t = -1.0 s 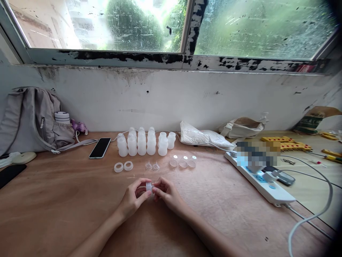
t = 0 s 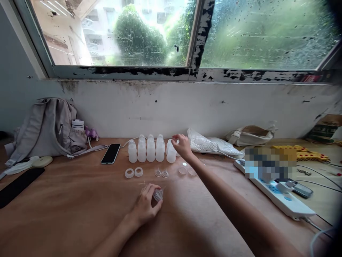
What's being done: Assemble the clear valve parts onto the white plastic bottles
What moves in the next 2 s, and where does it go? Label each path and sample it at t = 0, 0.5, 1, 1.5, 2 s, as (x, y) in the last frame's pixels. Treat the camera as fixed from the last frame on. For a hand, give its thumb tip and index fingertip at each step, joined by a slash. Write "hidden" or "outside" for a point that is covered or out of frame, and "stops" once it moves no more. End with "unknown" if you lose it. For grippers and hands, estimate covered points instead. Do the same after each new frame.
clear valve cap assembly: (158, 195) (155, 190) (155, 186) (152, 182) (149, 183)
white plastic bottle: (170, 144) (168, 142) (168, 171) (166, 184) (164, 188)
left hand: (160, 201)/(162, 191) (157, 195)/(158, 186) (157, 188)/(153, 183) (149, 182)/(151, 177) (153, 185)/(151, 178)
right hand: (173, 141)/(172, 139) (170, 135)/(173, 135) (173, 164)/(175, 159) (164, 193)/(165, 178) (166, 194)/(164, 180)

